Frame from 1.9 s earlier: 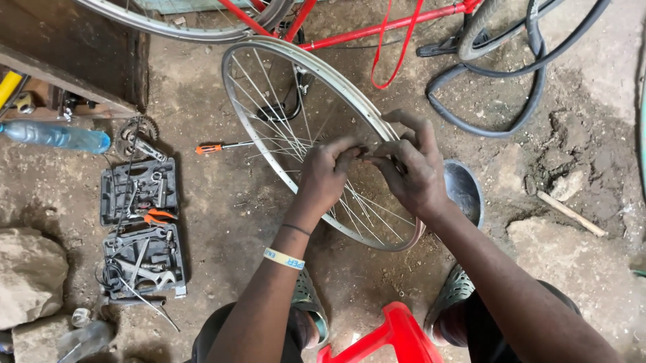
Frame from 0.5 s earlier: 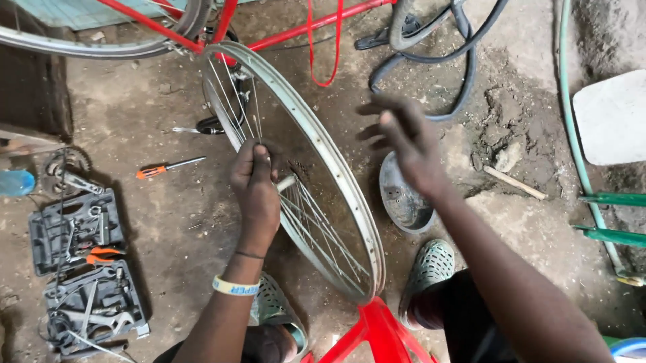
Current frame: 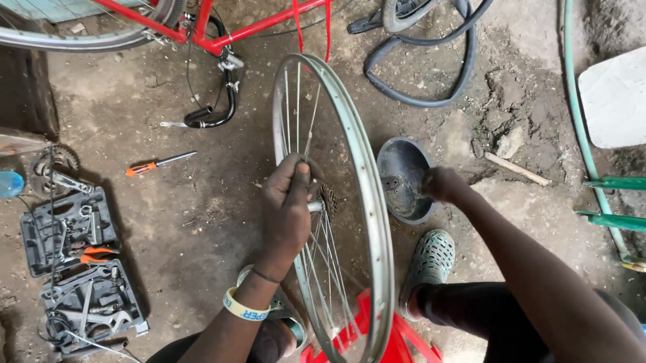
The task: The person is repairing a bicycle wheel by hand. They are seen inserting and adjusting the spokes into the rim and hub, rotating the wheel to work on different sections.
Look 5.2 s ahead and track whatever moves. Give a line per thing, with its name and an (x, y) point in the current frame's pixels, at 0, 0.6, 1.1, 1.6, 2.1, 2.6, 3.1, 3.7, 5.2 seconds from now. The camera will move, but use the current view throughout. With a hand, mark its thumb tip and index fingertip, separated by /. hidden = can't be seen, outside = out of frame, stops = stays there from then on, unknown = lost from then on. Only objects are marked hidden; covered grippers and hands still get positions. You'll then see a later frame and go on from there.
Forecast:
bare silver spoked bicycle wheel: (331, 207) (384, 154) (399, 152) (391, 138) (392, 133) (386, 140) (340, 186) (329, 200) (333, 188)
left hand: (303, 165)/(324, 182) (378, 145)/(390, 160) (388, 124)/(402, 136) (369, 106)/(385, 111) (370, 101)/(386, 108) (370, 109)/(384, 123) (333, 148)/(348, 159) (332, 159)/(344, 160) (323, 148)/(332, 149)
right hand: (418, 190)/(421, 184) (382, 181)/(383, 174) (400, 191)/(404, 189) (401, 186)/(403, 187) (399, 168)/(398, 166) (430, 156)/(427, 151) (380, 134)/(378, 122) (332, 155)/(326, 148) (439, 90)/(427, 81)

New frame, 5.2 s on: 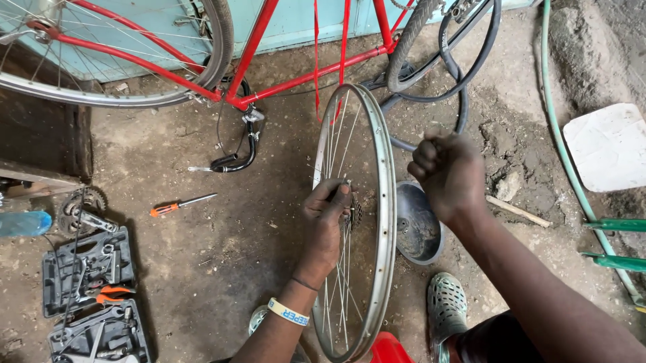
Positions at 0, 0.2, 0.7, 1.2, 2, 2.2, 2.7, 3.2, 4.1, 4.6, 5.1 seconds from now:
bare silver spoked bicycle wheel: (353, 220) (355, 221) (366, 219) (370, 212) (371, 213) (371, 215) (368, 215) (366, 215) (356, 214) stops
left hand: (345, 186)/(352, 188) (352, 187)/(359, 188) (364, 191)/(372, 191) (373, 207)/(378, 221) (380, 192)/(383, 203) (382, 193)/(386, 203) (373, 191)/(378, 200) (376, 189)/(380, 200) (363, 191)/(370, 202) (365, 185)/(375, 194) (367, 188)/(377, 195)
right hand: (438, 143)/(428, 136) (370, 178)/(372, 178) (372, 193)/(366, 193) (404, 155)/(399, 148) (424, 135)/(416, 129) (422, 139)/(415, 132) (414, 144)/(407, 135) (410, 148)/(402, 142) (386, 177)/(381, 172) (393, 179)/(379, 176) (395, 184)/(386, 176)

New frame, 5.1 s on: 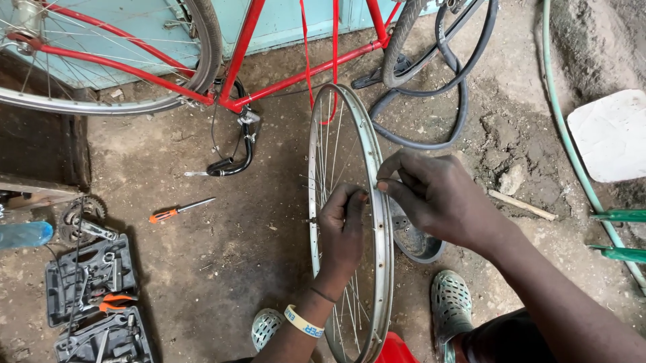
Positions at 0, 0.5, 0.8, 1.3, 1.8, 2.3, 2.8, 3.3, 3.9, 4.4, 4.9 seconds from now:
bare silver spoked bicycle wheel: (350, 222) (349, 223) (349, 224) (349, 225) (346, 224) (345, 224) (346, 224) (346, 223) (347, 223) (333, 222) (302, 206)
left hand: (360, 192)/(371, 199) (359, 195)/(370, 201) (361, 193)/(371, 197) (360, 192)/(369, 199) (360, 192)/(369, 199) (359, 191)/(369, 197) (359, 191)/(369, 198) (361, 191)/(370, 198) (358, 190)/(368, 196) (319, 184)/(334, 189) (276, 175)/(280, 177)
right hand: (386, 188)/(377, 181) (376, 180)/(385, 189) (367, 188)/(379, 185) (374, 187)/(372, 181) (371, 183)/(372, 177) (369, 182)/(369, 179) (368, 184)/(371, 181) (378, 182)/(380, 178) (379, 173)/(383, 161) (407, 158)/(396, 152) (381, 167)/(369, 153)

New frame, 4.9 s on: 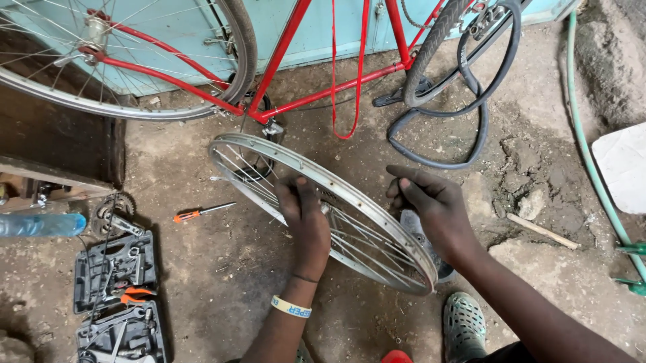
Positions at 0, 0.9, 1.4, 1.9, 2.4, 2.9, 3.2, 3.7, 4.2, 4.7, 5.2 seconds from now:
bare silver spoked bicycle wheel: (323, 214) (322, 206) (349, 204) (356, 207) (343, 215) (339, 213) (340, 215) (340, 215) (325, 220) (315, 230) (311, 227)
left hand: (301, 183)/(305, 186) (335, 193)/(308, 189) (358, 196)/(360, 202) (371, 196)/(387, 200) (359, 205)/(373, 195) (366, 207)/(382, 197) (359, 211)/(374, 199) (362, 214)/(377, 215) (358, 210)/(371, 213) (368, 209)/(381, 217) (368, 212)/(379, 223)
right hand: (400, 181)/(389, 168) (396, 177)/(387, 186) (417, 166)/(407, 178) (419, 166)/(408, 178) (415, 171)/(405, 184) (407, 175)/(399, 186) (404, 176)/(397, 186) (397, 187)/(391, 195) (387, 197)/(377, 196) (386, 195)/(377, 197) (383, 206)/(380, 206)

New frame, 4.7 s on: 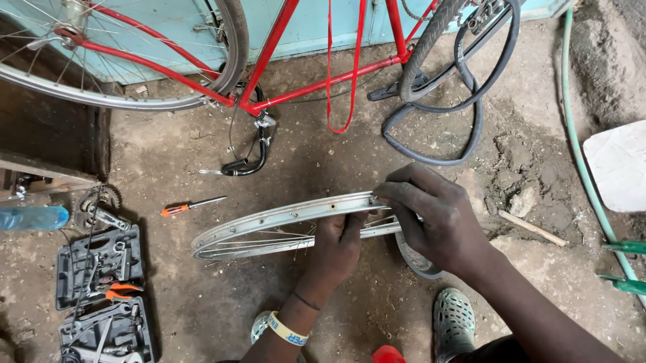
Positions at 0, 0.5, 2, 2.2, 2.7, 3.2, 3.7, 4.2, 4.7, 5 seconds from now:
bare silver spoked bicycle wheel: (308, 227) (303, 223) (303, 225) (301, 224) (291, 237) (284, 266) (283, 257) (303, 226) (311, 212) (294, 209)
left hand: (363, 206)/(377, 214) (363, 208)/(374, 220) (368, 213)/(380, 222) (365, 210)/(378, 217) (366, 210)/(379, 215) (358, 210)/(364, 226) (360, 214)/(362, 234) (310, 191)/(333, 204) (271, 171)/(266, 168) (247, 166)/(240, 166)
right hand: (383, 192)/(374, 194) (380, 203)/(377, 203) (374, 196)/(382, 207) (369, 201)/(382, 207) (368, 197)/(380, 201) (358, 201)/(369, 203) (354, 204)/(373, 207) (410, 159)/(403, 175) (395, 202)/(381, 207) (380, 220)/(374, 224)

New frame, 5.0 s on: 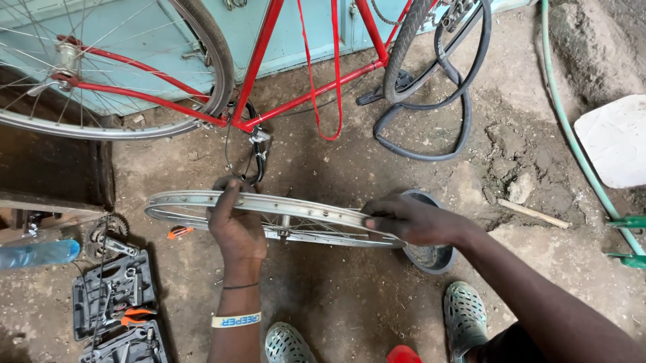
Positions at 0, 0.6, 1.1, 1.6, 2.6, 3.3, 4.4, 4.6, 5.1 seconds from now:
bare silver spoked bicycle wheel: (286, 220) (309, 230) (315, 226) (314, 223) (274, 229) (319, 219) (285, 217) (287, 218) (275, 214)
left hand: (237, 184)/(231, 185) (218, 189)/(222, 186) (226, 186)/(230, 181) (225, 183)/(229, 178) (132, 200)/(146, 203) (307, 204)/(322, 214) (286, 198)/(286, 179) (282, 200)/(283, 182) (232, 193)/(227, 176)
right hand: (369, 222)/(364, 226) (361, 230)/(343, 232) (363, 230)/(347, 232) (363, 230)/(345, 227) (358, 242)/(339, 241) (354, 218)/(335, 202) (353, 232)/(336, 228) (350, 235)/(335, 229) (355, 225)/(345, 228)

